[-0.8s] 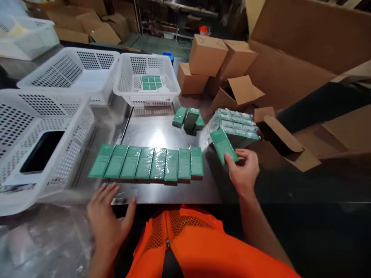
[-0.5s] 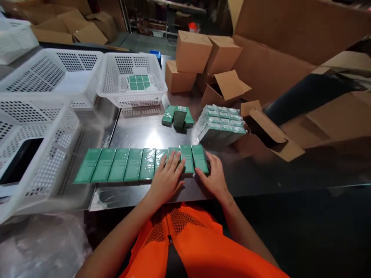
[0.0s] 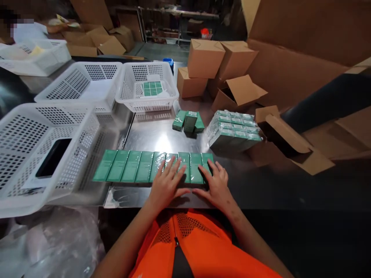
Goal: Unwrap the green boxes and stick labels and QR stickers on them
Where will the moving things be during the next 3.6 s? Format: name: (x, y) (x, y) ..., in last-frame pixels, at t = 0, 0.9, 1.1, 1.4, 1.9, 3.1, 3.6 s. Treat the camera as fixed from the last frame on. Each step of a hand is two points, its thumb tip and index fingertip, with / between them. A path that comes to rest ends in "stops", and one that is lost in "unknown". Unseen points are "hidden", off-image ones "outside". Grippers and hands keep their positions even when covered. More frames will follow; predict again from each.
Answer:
green box: (208, 165) (244, 177) (246, 176) (244, 177) (244, 177) hidden hidden
row of green boxes: (150, 167) (185, 178) (186, 178) (183, 179) stops
green box: (190, 122) (190, 122) (190, 122) (190, 122) (190, 122) (156, 143) (156, 146)
left hand: (181, 183)/(182, 167) (143, 186)/(133, 176) (180, 198)/(170, 172) (207, 200)/(206, 176) (206, 197)/(207, 176) (141, 146)/(143, 135) (142, 151)/(146, 137)
right hand: (195, 187)/(198, 167) (219, 194)/(220, 175) (221, 197)/(227, 171) (221, 196)/(225, 172) (223, 199)/(226, 176) (146, 150)/(156, 150) (169, 125)/(173, 116)

